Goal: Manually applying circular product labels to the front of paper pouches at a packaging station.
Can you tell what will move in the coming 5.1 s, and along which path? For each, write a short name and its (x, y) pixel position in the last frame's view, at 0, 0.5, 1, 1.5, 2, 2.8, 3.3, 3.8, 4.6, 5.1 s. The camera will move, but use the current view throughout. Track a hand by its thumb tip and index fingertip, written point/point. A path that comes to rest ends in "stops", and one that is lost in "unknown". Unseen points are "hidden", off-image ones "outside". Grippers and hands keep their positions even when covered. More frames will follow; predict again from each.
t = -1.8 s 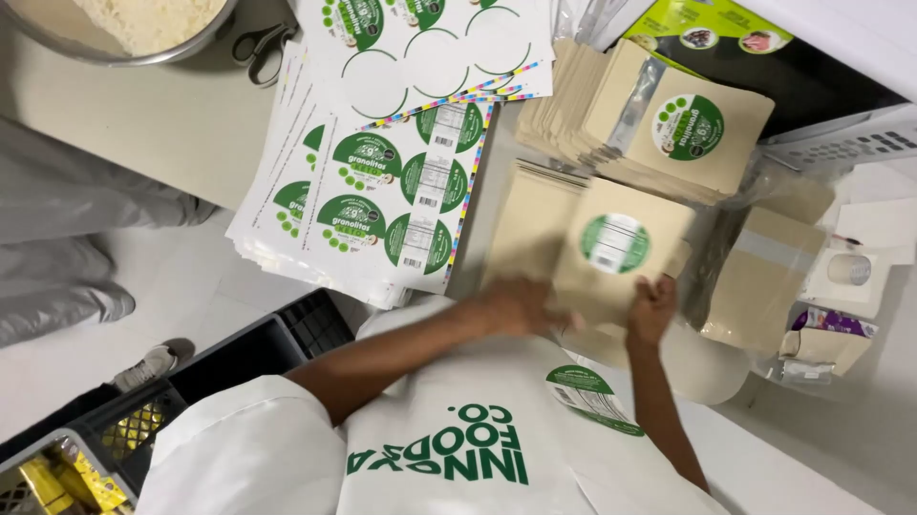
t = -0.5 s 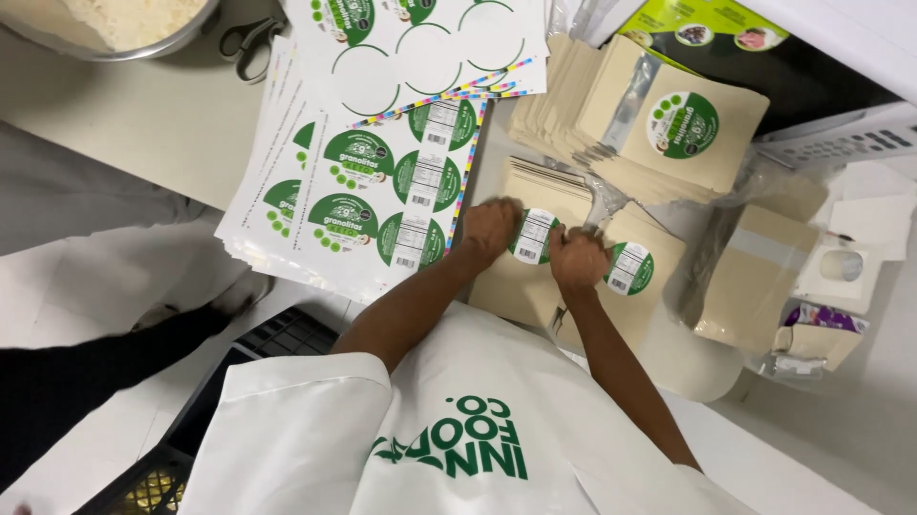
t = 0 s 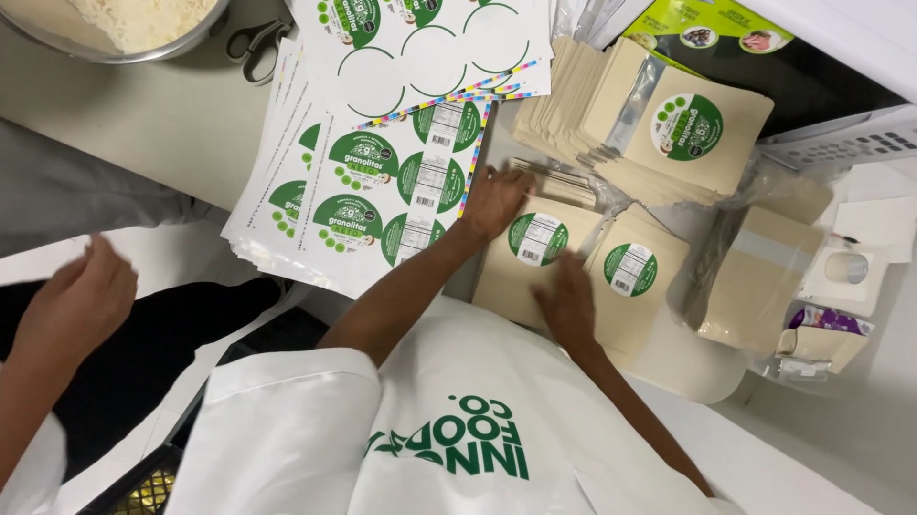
kraft paper pouch: (530, 260) (626, 285) stops
sheet of round green labels: (393, 192) (394, 196) (415, 199) (406, 202) (405, 202) (438, 203) (457, 206) (465, 211) (500, 194) (512, 223)
round green barcode label: (537, 239) (626, 268) stops
round green barcode label: (413, 240) (414, 242) (451, 244) (439, 234) (437, 233) (543, 428) (574, 416) stops
round green barcode label: (431, 182) (430, 182) (453, 180) (451, 179) (450, 174) (482, 185) (495, 198) (507, 199) (442, 331) (442, 331)
round green barcode label: (447, 123) (444, 125) (455, 125) (452, 128) (446, 128) (467, 132) (503, 150) (515, 155) (541, 131) (567, 163)
left hand: (524, 197)/(532, 184) (449, 266)/(427, 208) (466, 255)/(468, 234) (430, 261)/(438, 251) (417, 246)/(424, 242) (494, 469)/(535, 450) (478, 246)/(484, 234) (489, 234)/(495, 226) (481, 221)/(492, 187) (558, 184)/(571, 174)
right hand: (536, 284)/(561, 254) (657, 274)/(684, 276) (475, 251)/(465, 250) (437, 264)/(437, 260) (446, 267)/(457, 251) (486, 228)/(488, 215) (480, 246)/(476, 230) (493, 248)/(488, 231) (547, 194)/(548, 175) (558, 190)/(559, 192)

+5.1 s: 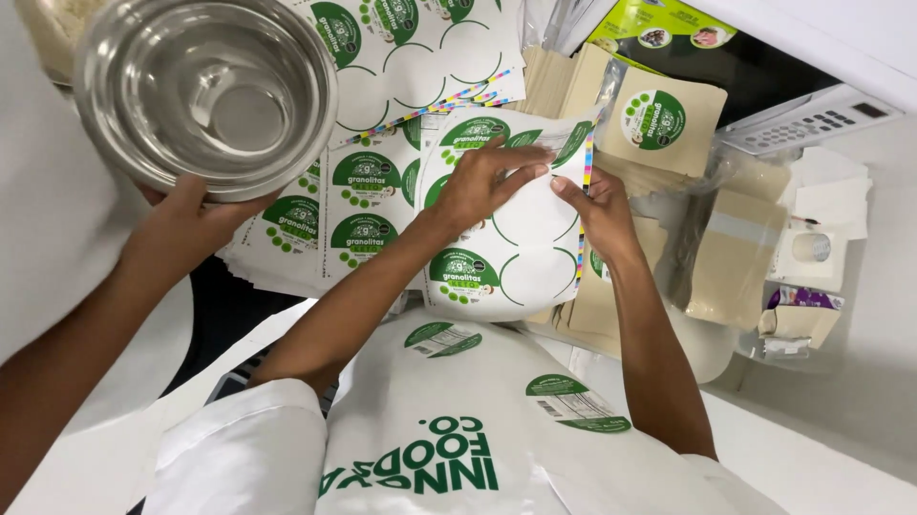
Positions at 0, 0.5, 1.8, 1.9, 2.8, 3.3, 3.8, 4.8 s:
kraft paper pouch: (515, 245) (515, 245) (515, 245) (515, 245) (613, 262) (621, 265) (621, 265) hidden
kraft paper pouch: hidden hidden hidden hidden (535, 239) (535, 239) (535, 239) (616, 272)
sheet of round green labels: (504, 212) (504, 111) (441, 67) stops
round green barcode label: (576, 403) (576, 403) (576, 403) (576, 403) (576, 403) (576, 403) (576, 403) (594, 389)
round green barcode label: (443, 339) (443, 339) (443, 339) (443, 339) (451, 332) (517, 262) (520, 247) (614, 261)
round green barcode label: (552, 147) (386, 74) (524, 240) (524, 241) (607, 248) (615, 246) (615, 246) hidden
left hand: (545, 168)/(556, 158) (349, 95)/(350, 85) (498, 230)/(493, 232) (501, 214)/(504, 195) (449, 303)/(457, 292) (506, 229)/(506, 225) (507, 224)/(507, 217) (601, 348)/(591, 348)
right hand: (547, 172)/(547, 175) (561, 110)/(572, 116) (546, 229)/(552, 249) (549, 228)/(568, 228) (641, 266)/(666, 263) (554, 239)/(554, 257) (548, 227)/(554, 238) (651, 281)/(667, 280)

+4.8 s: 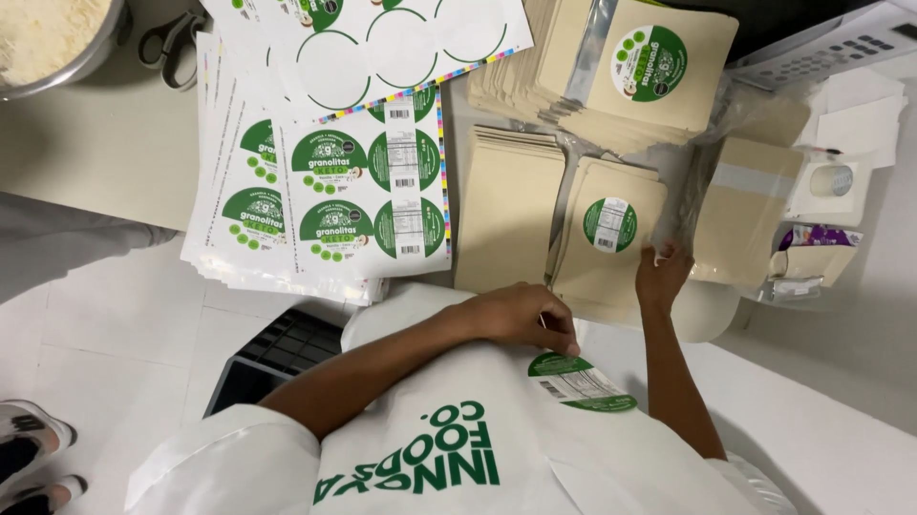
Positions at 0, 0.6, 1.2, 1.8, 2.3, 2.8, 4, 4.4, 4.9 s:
sheet of round green labels: (365, 189) (365, 189) (365, 189) (365, 189) (365, 189) (365, 189) (367, 195) (367, 205) (404, 191)
round green barcode label: (579, 382) (550, 236) (510, 213) (624, 219) stops
round green barcode label: (408, 227) (408, 227) (408, 227) (408, 227) (408, 227) (408, 227) (415, 218) (417, 211) (517, 326)
round green barcode label: (404, 160) (404, 160) (404, 160) (404, 160) (404, 160) (404, 160) (408, 152) (415, 147) (454, 167)
round green barcode label: (400, 104) (400, 104) (400, 104) (400, 104) (400, 104) (400, 104) (395, 110) (394, 120) (419, 120)
left hand: (580, 350)/(573, 346) (518, 216)/(520, 206) (488, 199)/(492, 189) (478, 172)/(491, 154) (484, 172)/(487, 151) (480, 174)/(482, 152) (429, 270)/(426, 258) (414, 252)/(416, 245) (468, 345)/(476, 352)
right hand: (649, 246)/(666, 244) (618, 205)/(563, 210) (537, 197)/(542, 216) (509, 270)/(504, 241) (509, 273)/(504, 242) (509, 273)/(505, 243) (448, 234)/(440, 244) (426, 249)/(418, 233) (484, 219)/(481, 214)

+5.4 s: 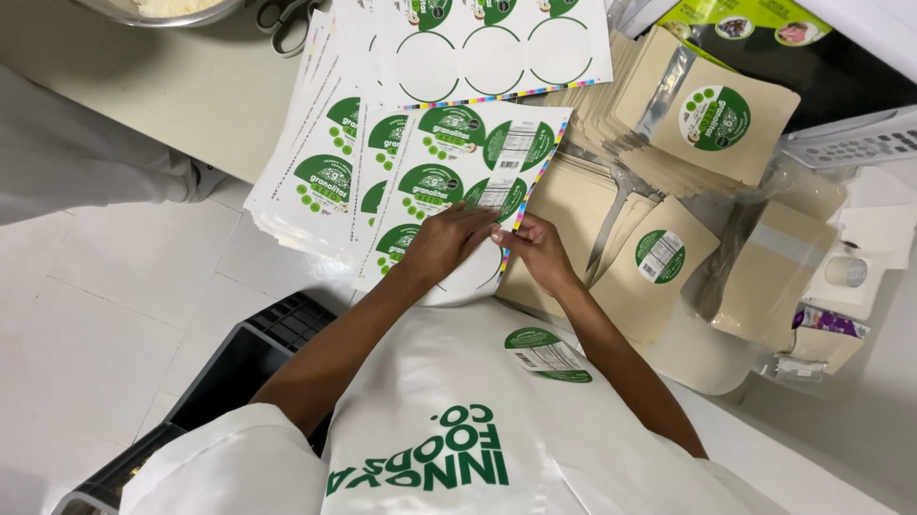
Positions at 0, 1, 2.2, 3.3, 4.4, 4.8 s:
sheet of round green labels: (466, 197) (470, 174) (480, 35) stops
round green barcode label: (547, 355) (547, 355) (547, 355) (547, 355) (580, 262) (568, 230)
round green barcode label: (496, 197) (440, 322) stops
round green barcode label: (519, 145) (499, 108) (403, 70) (673, 244) stops
left hand: (494, 228)/(503, 217) (502, 179)/(507, 127) (375, 101)/(379, 90) (545, 200)/(550, 182) (586, 234)/(581, 231) (563, 203)/(554, 205)
right hand: (488, 230)/(488, 215) (503, 160)/(508, 155) (526, 81)/(498, 112) (590, 216)/(604, 225) (665, 256)/(630, 260) (598, 210)/(596, 228)

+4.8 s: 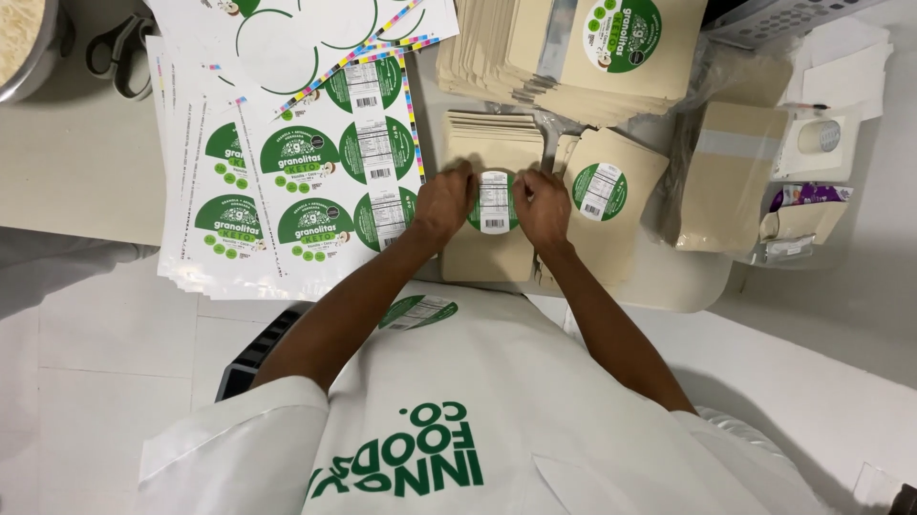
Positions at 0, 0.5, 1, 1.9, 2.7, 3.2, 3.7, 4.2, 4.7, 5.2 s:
kraft paper pouch: (491, 209) (491, 209) (518, 212) (609, 198) (609, 198) (609, 198) hidden hidden hidden hidden
kraft paper pouch: hidden hidden (484, 199) (484, 199) (484, 199) (565, 207) (578, 230) stops
sheet of round green labels: (338, 175) (338, 175) (338, 175) (338, 175) (338, 175) (338, 175) (354, 177) (360, 181) (363, 179) (398, 178)
round green barcode label: (494, 202) (484, 200) (517, 208) (595, 205) (595, 205) hidden hidden hidden hidden hidden
round green barcode label: (418, 312) (418, 312) (418, 312) (490, 196) (491, 192) (565, 194) (572, 219) stops
round green barcode label: (387, 217) (387, 217) (387, 217) (387, 217) (387, 217) (387, 217) (396, 216) (398, 222) (394, 232) (445, 418)
round green barcode label: (377, 149) (377, 149) (377, 149) (377, 149) (377, 149) (377, 149) (381, 151) (382, 153) (381, 161) (421, 172)
round green barcode label: (364, 83) (364, 83) (364, 83) (364, 83) (364, 83) (364, 83) (367, 86) (372, 85) (380, 86) (413, 91)
left hand: (476, 179)/(470, 182) (464, 170)/(466, 142) (453, 200)/(445, 167) (467, 174)/(463, 176) (455, 155)/(463, 137) (424, 259)/(425, 186) (425, 263)/(414, 233) (382, 238)/(377, 230) (366, 228)/(372, 230) (458, 395)/(479, 376)
right hand: (517, 175)/(520, 193) (474, 206)/(474, 179) (561, 222)/(561, 223) (519, 178)/(521, 196) (478, 243)/(473, 212) (618, 211)/(618, 206) (419, 243)/(413, 237) (422, 250)/(418, 238) (427, 249)/(422, 238) (452, 193)/(457, 182)

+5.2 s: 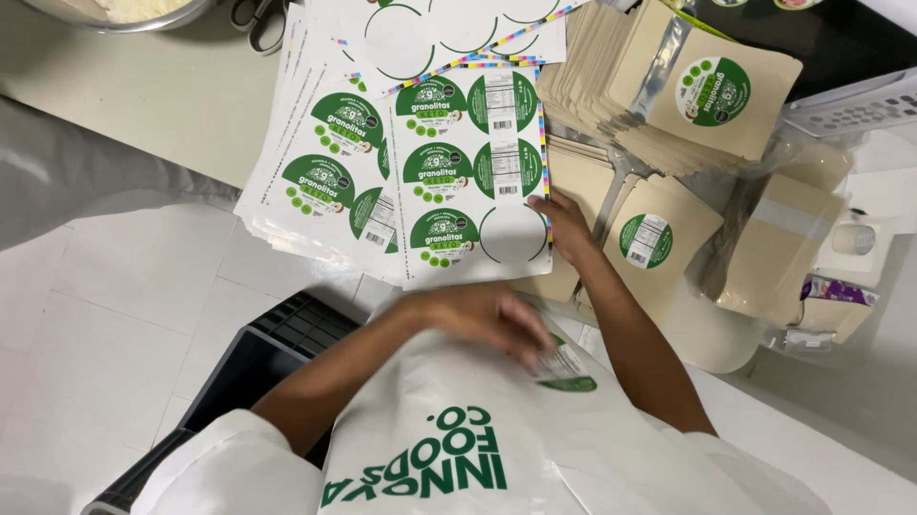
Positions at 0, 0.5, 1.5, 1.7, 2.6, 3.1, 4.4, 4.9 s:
kraft paper pouch: (576, 215) (576, 215) (576, 215) (576, 215) (576, 215) (576, 215) (576, 215) (610, 207)
sheet of round green labels: (473, 175) (473, 188) (493, 155) (490, 153) (491, 110) outside stops
round green barcode label: (507, 169) (498, 186) (445, 326) stops
round green barcode label: (502, 102) (517, 127) (540, 92) (539, 76) outside (409, 69) (566, 197) (596, 207)
left hand: (533, 364)/(552, 354) (495, 218)/(502, 207) (520, 170)/(519, 87) (534, 149)/(547, 97) outside (373, 92)/(370, 77) (538, 160)/(544, 141) (504, 210)/(482, 202)
right hand: (528, 196)/(531, 189) (493, 215)/(491, 201) (549, 177)/(539, 142) (543, 155)/(545, 125) (548, 98)/(553, 102) (519, 68)/(495, 101) (538, 210)/(543, 187) (627, 244)/(631, 248)

